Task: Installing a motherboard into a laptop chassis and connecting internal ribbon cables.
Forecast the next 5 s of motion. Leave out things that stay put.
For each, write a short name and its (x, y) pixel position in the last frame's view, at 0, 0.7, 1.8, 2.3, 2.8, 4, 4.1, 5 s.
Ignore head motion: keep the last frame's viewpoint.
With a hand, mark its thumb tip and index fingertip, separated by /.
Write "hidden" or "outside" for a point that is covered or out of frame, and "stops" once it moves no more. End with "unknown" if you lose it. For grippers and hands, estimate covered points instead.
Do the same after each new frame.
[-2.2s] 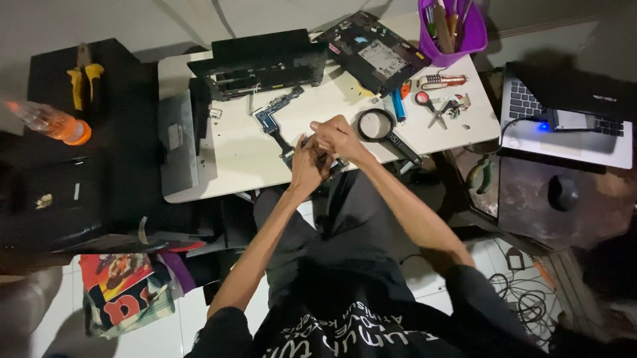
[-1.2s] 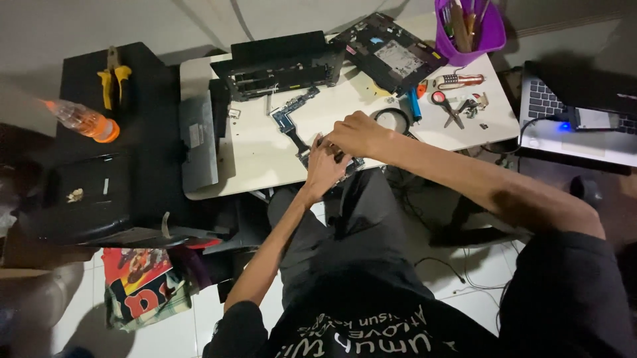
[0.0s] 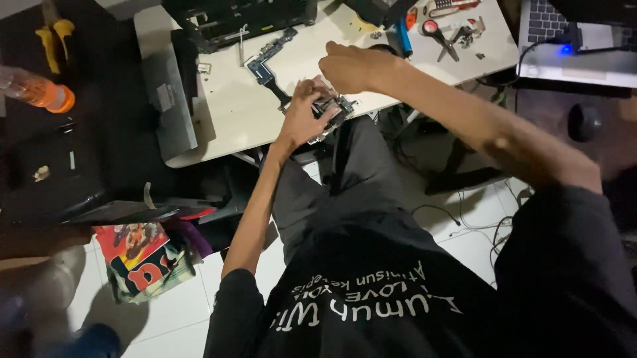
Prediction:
laptop motherboard with cooling fan: (318, 109) (313, 94) stops
left hand: (336, 110)/(332, 94) (332, 90)/(331, 91) (332, 86)/(326, 99) (336, 91)/(332, 97) (332, 87)/(327, 95) (336, 86)/(331, 93) stops
right hand: (338, 80)/(337, 74) (330, 45)/(322, 67) (324, 38)/(322, 68) (322, 49)/(343, 74) (335, 36)/(334, 71) (313, 55)/(344, 72) (315, 50)/(337, 70) (324, 40)/(320, 62)

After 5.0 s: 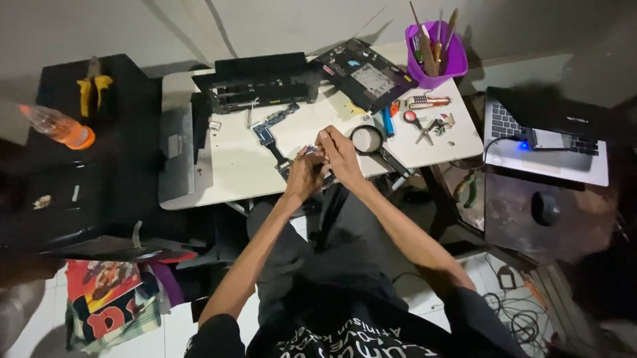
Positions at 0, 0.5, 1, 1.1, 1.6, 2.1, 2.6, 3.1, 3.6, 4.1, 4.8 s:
wooden-handled screwdriver: hidden hidden hidden hidden hidden hidden hidden hidden (325, 158) (348, 147) (346, 168)
laptop motherboard with cooling fan: (308, 168) (311, 173) (309, 173) (309, 175) (307, 173) (315, 177) stops
left hand: (331, 167)/(326, 166) (329, 169)/(327, 170) (330, 169)/(326, 175) (330, 171)/(325, 176) (330, 170)/(327, 171) (329, 171)/(327, 178) (337, 175)/(326, 174) (333, 173)/(323, 169) (335, 174)/(324, 173) (309, 183)/(315, 176) (317, 207)/(311, 191)
right hand: (321, 132)/(316, 148) (316, 140)/(339, 158) (325, 138)/(330, 167) (318, 140)/(331, 167) (327, 137)/(323, 157) (313, 142)/(331, 158) (329, 165)/(333, 158) (327, 165)/(328, 158) (338, 167)/(341, 158) (345, 148)/(346, 144) (339, 172)/(343, 172)

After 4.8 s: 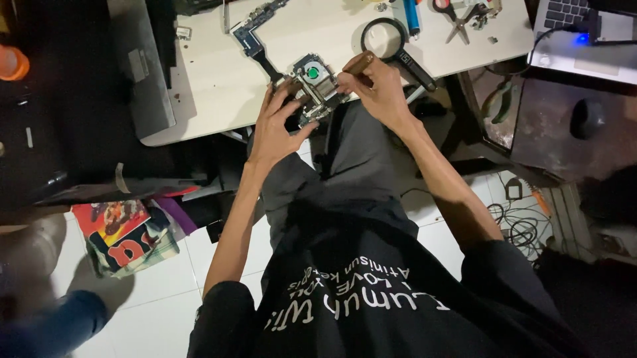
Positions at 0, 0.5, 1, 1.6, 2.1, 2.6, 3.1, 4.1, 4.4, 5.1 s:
wooden-handled screwdriver: (351, 71) (343, 75) (334, 80) (316, 73) (322, 69) hidden hidden hidden hidden hidden
laptop motherboard with cooling fan: (313, 91) (311, 92) (312, 91) (305, 78) (306, 75) (306, 69) (308, 71) (311, 78) (307, 74) (307, 81)
left hand: (315, 124)/(306, 103) (315, 125)/(309, 100) (333, 125)/(315, 92) (331, 106)/(322, 85) (329, 104)/(324, 86) (324, 87)/(320, 84) (323, 87)/(320, 86) (326, 86)/(321, 93) (324, 79)/(317, 89) (325, 87)/(319, 92)
right hand: (342, 78)/(348, 78) (330, 85)/(338, 83) (319, 89)/(334, 77) (305, 71)/(304, 54) (324, 44)/(318, 64) (325, 53)/(319, 73) (316, 42)/(327, 76) (316, 56)/(333, 72) (307, 43)/(298, 54) (295, 54)/(305, 60)

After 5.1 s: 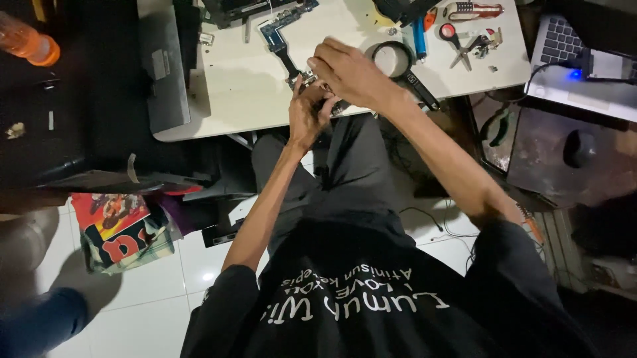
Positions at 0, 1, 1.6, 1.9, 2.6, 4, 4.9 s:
right hand: (314, 63)/(322, 70) (320, 84)/(329, 70) (329, 40)/(336, 82) (318, 56)/(346, 86) (326, 63)/(352, 87) (334, 58)/(341, 79) (327, 46)/(341, 66)

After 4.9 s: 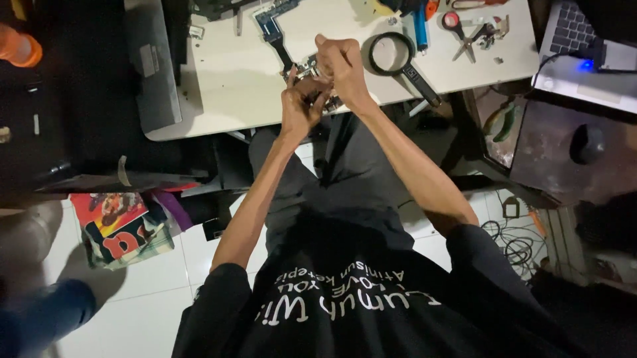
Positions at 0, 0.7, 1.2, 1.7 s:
wooden-handled screwdriver: (325, 72) (327, 72) (331, 78) (336, 85)
right hand: (322, 41)/(337, 62) (324, 73)/(328, 60) (329, 86)/(344, 77) (343, 76)/(348, 72)

